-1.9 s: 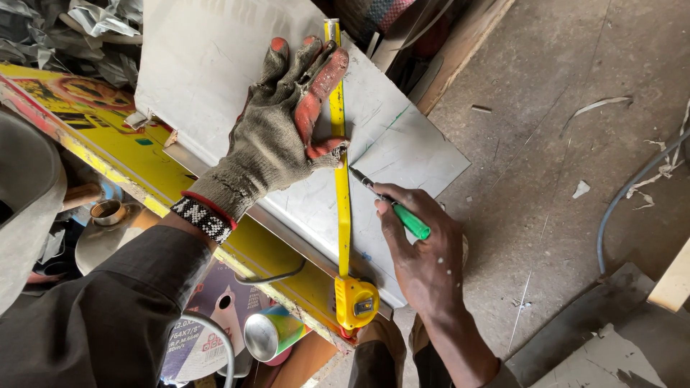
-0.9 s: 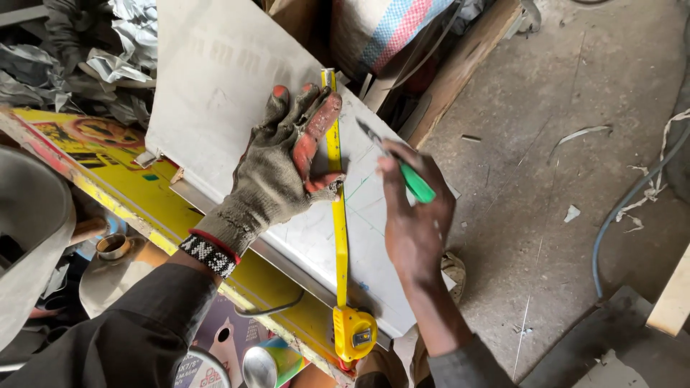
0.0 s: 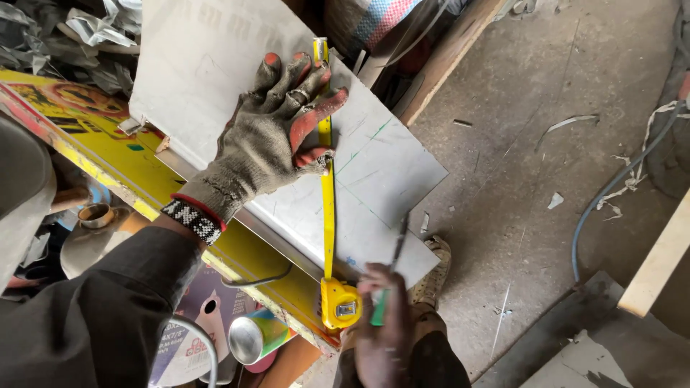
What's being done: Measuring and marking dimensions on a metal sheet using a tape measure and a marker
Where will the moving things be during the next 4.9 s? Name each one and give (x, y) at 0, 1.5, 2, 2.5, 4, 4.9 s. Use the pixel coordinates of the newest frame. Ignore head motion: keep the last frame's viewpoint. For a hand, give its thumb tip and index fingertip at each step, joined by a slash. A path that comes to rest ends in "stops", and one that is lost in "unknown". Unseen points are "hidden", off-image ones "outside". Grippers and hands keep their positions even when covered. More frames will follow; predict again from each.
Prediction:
yellow tape measure: (340, 304) (572, 170) (564, 176) (572, 177) (572, 167) (531, 161)
green and black marker: (390, 274) (506, 145) (511, 144) (517, 145) (515, 144) (505, 142)
left hand: (322, 149)/(343, 91) (385, 174)/(321, 183) (390, 173)/(337, 164) (385, 174)/(340, 169) (407, 170)/(344, 161) (408, 169)/(342, 161)
right hand: (367, 293)/(366, 270) (524, 171)/(528, 165) (531, 170)/(533, 170) (537, 168)/(537, 167) (539, 170)/(536, 171) (528, 167)/(523, 168)

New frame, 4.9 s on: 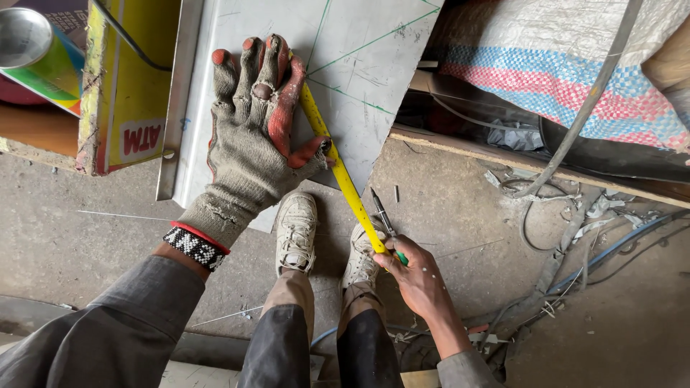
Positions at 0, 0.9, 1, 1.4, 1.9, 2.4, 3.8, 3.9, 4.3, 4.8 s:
yellow tape measure: (382, 252) (381, 263) (381, 262) (378, 255) (368, 259) (372, 246) (345, 178) stops
green and black marker: (388, 226) (386, 228) (386, 227) (381, 221) (376, 227) (381, 217) (481, 162) (453, 139) (361, 95) (383, 150)
right hand: (375, 255)/(372, 252) (373, 257)/(371, 256) (373, 255)/(372, 255) (369, 249)/(365, 250) (363, 251)/(365, 253) (365, 241)/(367, 245) (425, 209)/(460, 157) (438, 138)/(415, 151) (359, 95)/(344, 88) (374, 142)/(362, 146)

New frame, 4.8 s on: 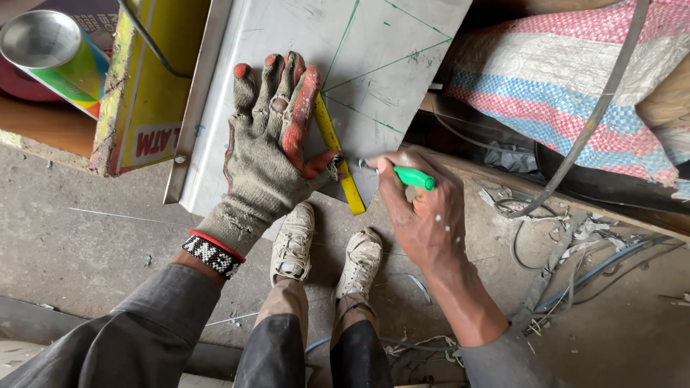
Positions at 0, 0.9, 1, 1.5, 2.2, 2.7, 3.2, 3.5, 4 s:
yellow tape measure: (350, 194) (353, 198) (353, 196) (351, 195) (351, 198) (357, 202) (418, 294) (538, 320) outside
green and black marker: (392, 171) (413, 235) (404, 229) (365, 147) (440, 249) (431, 265) (425, 275) (545, 278) (521, 292)
left hand: (335, 155)/(313, 73) (334, 163)/(315, 76) (339, 159)/(314, 74) (338, 149)/(313, 76) (341, 161)/(317, 79) (344, 156)/(327, 83) (322, 140)/(319, 98) (217, 126)/(236, 150) (262, 285)/(323, 260)
right hand: (385, 163)/(372, 166) (406, 228)/(393, 219) (399, 221)/(385, 215) (357, 142)/(347, 124) (435, 229)/(422, 248) (371, 192)/(367, 183) (420, 298)/(424, 272) (527, 308)/(529, 253) (494, 342)/(462, 300)

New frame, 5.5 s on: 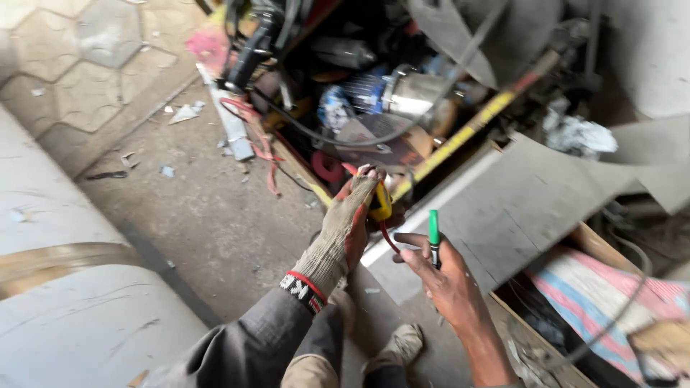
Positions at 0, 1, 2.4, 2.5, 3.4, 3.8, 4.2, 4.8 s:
yellow tape measure: (378, 200) (215, 32) hidden hidden hidden hidden (189, 2) (189, 2)
green and black marker: (434, 254) (356, 106) (634, 330) (661, 329) (668, 284) outside hidden hidden
green marker cap: hidden hidden (541, 188) (580, 222) (687, 241) outside hidden hidden
left hand: (375, 173)/(378, 181) (199, 16)/(189, 7) (515, 204)/(522, 189) (568, 225)/(586, 189) outside/(677, 206) outside unknown
right hand: (407, 249)/(400, 244) (348, 93)/(345, 105) (637, 304)/(606, 298) outside/(646, 301) (670, 294)/(673, 279) outside unknown

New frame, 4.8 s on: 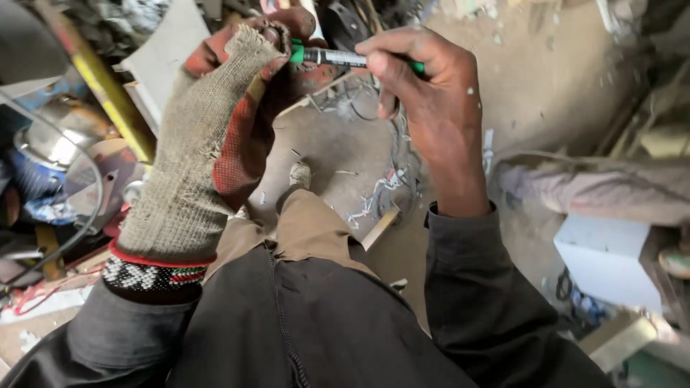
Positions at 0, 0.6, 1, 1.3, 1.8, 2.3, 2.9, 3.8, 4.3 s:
green and black marker: (350, 59) (496, 51) (611, 104) (585, 120) (556, 142) (439, 147) (357, 136) (340, 123) (302, 141)
green marker cap: (295, 53) (450, 36) (514, 80) (566, 115) (529, 132) (383, 127) (295, 123) (226, 109) (212, 133)
left hand: (293, 56)/(313, 44) (432, 18)/(421, 31) (491, 77)/(483, 93) (538, 121)/(533, 142) (514, 131)/(491, 125) (384, 99)/(400, 100) (282, 82)/(319, 85) (137, 40)/(241, 10) (148, 101)/(229, 21)
right hand: (376, 57)/(359, 48) (499, 54)/(508, 41) (583, 86)/(580, 78) (593, 122)/(593, 106) (574, 146)/(565, 133) (489, 136)/(448, 140) (376, 125)/(374, 165) (360, 142)/(360, 116) (339, 155)/(326, 147)

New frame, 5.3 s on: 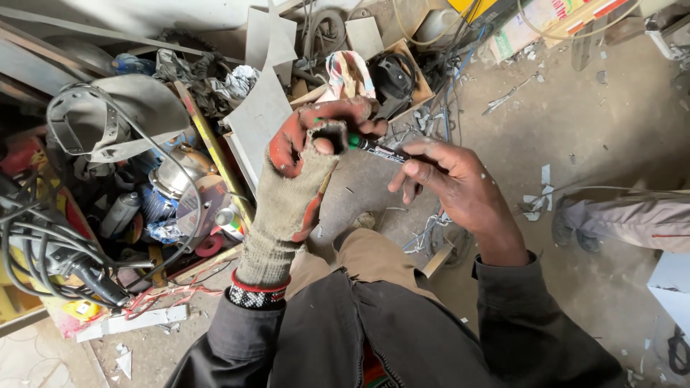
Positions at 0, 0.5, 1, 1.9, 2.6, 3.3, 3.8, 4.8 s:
green and black marker: (390, 154) (383, 160) (363, 162) (324, 144) (323, 149) (325, 136) (334, 151) (337, 197)
green marker cap: (351, 140) (345, 143) (314, 160) (266, 152) (269, 150) (262, 136) (288, 147) (324, 192)
left hand: (333, 137)/(357, 109) (324, 163)/(318, 147) (299, 160)/(298, 164) (243, 141)/(254, 173) (243, 128)/(273, 156) (246, 125)/(254, 141) (266, 141)/(281, 143) (260, 178)/(264, 177)
right hand: (407, 166)/(396, 157) (405, 173)/(392, 158) (389, 157)/(383, 169) (380, 127)/(354, 130) (368, 134)/(350, 138) (370, 129)/(354, 128) (355, 151)/(341, 145) (346, 196)/(337, 199)

